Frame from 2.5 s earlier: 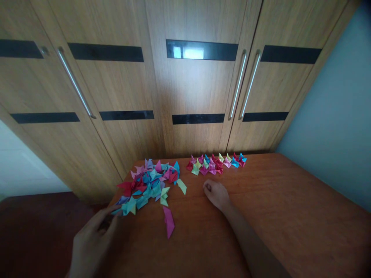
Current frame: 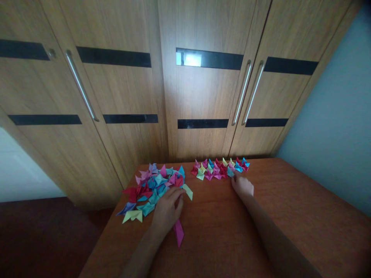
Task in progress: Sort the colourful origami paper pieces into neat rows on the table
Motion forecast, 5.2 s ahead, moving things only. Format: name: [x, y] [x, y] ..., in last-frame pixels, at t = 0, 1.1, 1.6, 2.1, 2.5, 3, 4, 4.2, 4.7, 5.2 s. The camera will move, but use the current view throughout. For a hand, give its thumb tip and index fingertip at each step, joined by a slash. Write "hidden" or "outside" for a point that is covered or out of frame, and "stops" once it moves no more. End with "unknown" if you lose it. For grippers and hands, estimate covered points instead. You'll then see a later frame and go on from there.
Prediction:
yellow origami boat: [133, 215] [138, 215] [173, 200] [203, 194] [206, 188] [241, 175] [239, 173] stops
teal origami boat: [147, 208] [147, 208] [147, 208] [147, 208] [147, 208] [147, 208] [147, 208] [147, 208] [150, 210] [156, 200]
left hand: [180, 197]/[187, 193] [131, 221]/[133, 215] [168, 201]/[170, 199] [201, 191]/[203, 190] [196, 190]/[199, 191] [187, 199]/[190, 201] [174, 198]/[178, 194] [150, 200]/[152, 195] [143, 213]/[147, 207] [148, 203]/[148, 199]
right hand: [233, 178]/[235, 175] [232, 182]/[232, 185] [213, 191]/[211, 189] [210, 196]/[206, 193] [216, 190]/[214, 190] [243, 177]/[245, 180] [239, 182]/[241, 184] [238, 183]/[239, 186] [239, 184]/[239, 185] [237, 182]/[236, 183]

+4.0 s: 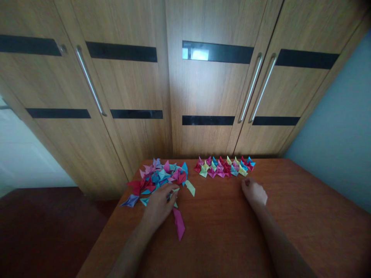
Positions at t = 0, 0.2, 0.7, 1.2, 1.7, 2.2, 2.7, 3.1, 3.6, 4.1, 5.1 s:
teal origami boat: [145, 202] [145, 202] [153, 203] [158, 194] [207, 190] [235, 170] [252, 174] stops
lavender origami boat: [131, 201] [131, 201] [131, 201] [131, 201] [131, 201] [131, 201] [131, 201] [131, 201] [131, 201] [134, 198] [141, 193]
left hand: [176, 192]/[180, 189] [152, 193]/[155, 189] [145, 205]/[149, 200] [151, 195]/[151, 192] [199, 191]/[202, 190] [196, 193]/[200, 191] [199, 196]/[203, 194] [199, 199]/[205, 197] [198, 197]/[203, 195] [136, 189]/[136, 182] [134, 198]/[134, 195]
right hand: [243, 181]/[245, 184] [242, 182]/[243, 185] [243, 183]/[243, 184] [241, 181]/[240, 182] [215, 194]/[212, 187] [241, 175]/[240, 172] [256, 179]/[258, 180] [253, 176]/[256, 178] [252, 182]/[252, 183] [240, 188]/[240, 190] [236, 187]/[236, 190]

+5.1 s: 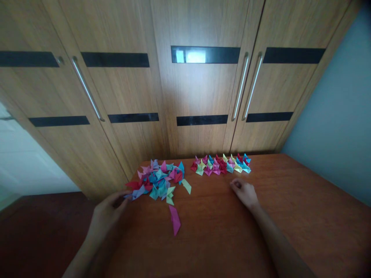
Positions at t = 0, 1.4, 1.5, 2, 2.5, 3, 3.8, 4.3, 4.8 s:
lavender origami boat: [137, 193] [257, 164] [259, 169] [254, 167] stops
teal origami boat: [154, 193] [154, 193] [154, 193] [154, 193] [154, 193] [154, 193] [154, 194] [157, 187] [198, 201]
left hand: [132, 198]/[132, 195] [190, 198]/[196, 197] [191, 199]/[196, 198] [191, 202]/[197, 200] [190, 201]/[197, 200] [178, 192]/[183, 189] [156, 199]/[156, 198] [150, 196]/[152, 191] [187, 202]/[194, 201]
right hand: [231, 184]/[231, 186] [262, 168]/[264, 169] [263, 171]/[265, 172] [257, 172]/[261, 172] [256, 172]/[260, 172] [237, 179]/[237, 179] [224, 188]/[222, 188] [224, 188]/[222, 189] [212, 205]/[210, 198]

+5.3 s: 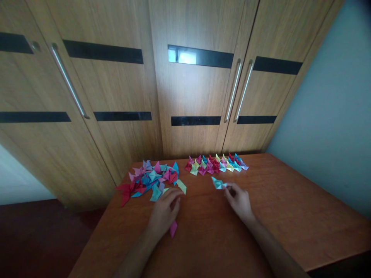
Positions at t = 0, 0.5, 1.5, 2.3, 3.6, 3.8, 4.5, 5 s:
teal origami boat: [218, 184] [248, 175] [245, 171] stops
light green origami boat: [165, 191] [165, 191] [165, 191] [165, 191] [191, 201] [195, 204] [239, 173] [239, 174]
left hand: [179, 199]/[185, 194] [176, 198]/[182, 195] [174, 198]/[181, 194] [155, 189]/[158, 186] [183, 201]/[185, 199] [188, 204]/[190, 203] [189, 209]/[194, 210] [188, 210]/[194, 208]
right hand: [225, 188]/[225, 188] [250, 179]/[253, 182] [248, 175]/[250, 177] [220, 181]/[219, 181] [207, 199]/[205, 197] [201, 208]/[199, 206] [243, 177]/[243, 178] [241, 178]/[244, 178]

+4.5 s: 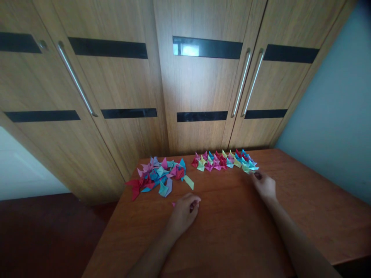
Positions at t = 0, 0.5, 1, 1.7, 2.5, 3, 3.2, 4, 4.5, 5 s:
red origami boat: [180, 173] [180, 173] [180, 173] [180, 173] hidden hidden hidden [207, 191] [219, 175] [239, 171]
left hand: [197, 204]/[203, 205] [196, 205]/[202, 203] [183, 192]/[188, 189] [182, 178]/[184, 172] [184, 176]/[185, 171] [184, 174]/[183, 174] [182, 176]/[183, 173] [202, 189]/[205, 186] [196, 185]/[196, 179] [193, 185]/[194, 182]
right hand: [251, 173]/[251, 174] [249, 174]/[252, 174] [250, 175]/[252, 175] [225, 180]/[224, 181] [226, 181]/[224, 182] [226, 180]/[224, 182] [226, 181]/[224, 182] [212, 190]/[211, 191] [225, 180]/[224, 180] [242, 174]/[245, 176]

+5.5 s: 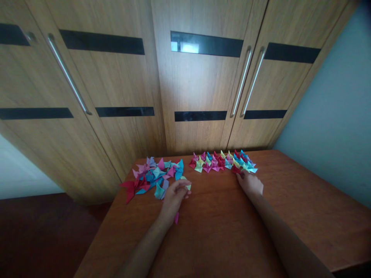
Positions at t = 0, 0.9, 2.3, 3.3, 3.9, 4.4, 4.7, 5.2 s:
light turquoise origami boat: [158, 172] [158, 172] hidden [189, 178] [198, 194] [232, 170] [232, 175] [229, 172]
left hand: [189, 187]/[190, 185] [188, 187]/[190, 185] [162, 176]/[166, 169] [182, 178]/[181, 176] [193, 194]/[193, 192] [188, 197]/[189, 196] [182, 200]/[185, 200] [182, 200]/[186, 200]
right hand: [237, 174]/[241, 175] [248, 175]/[250, 175] [216, 182]/[218, 186] [215, 184]/[214, 187] [205, 197]/[203, 199] [236, 177]/[236, 176] [236, 180]/[237, 182] [232, 177]/[234, 179]

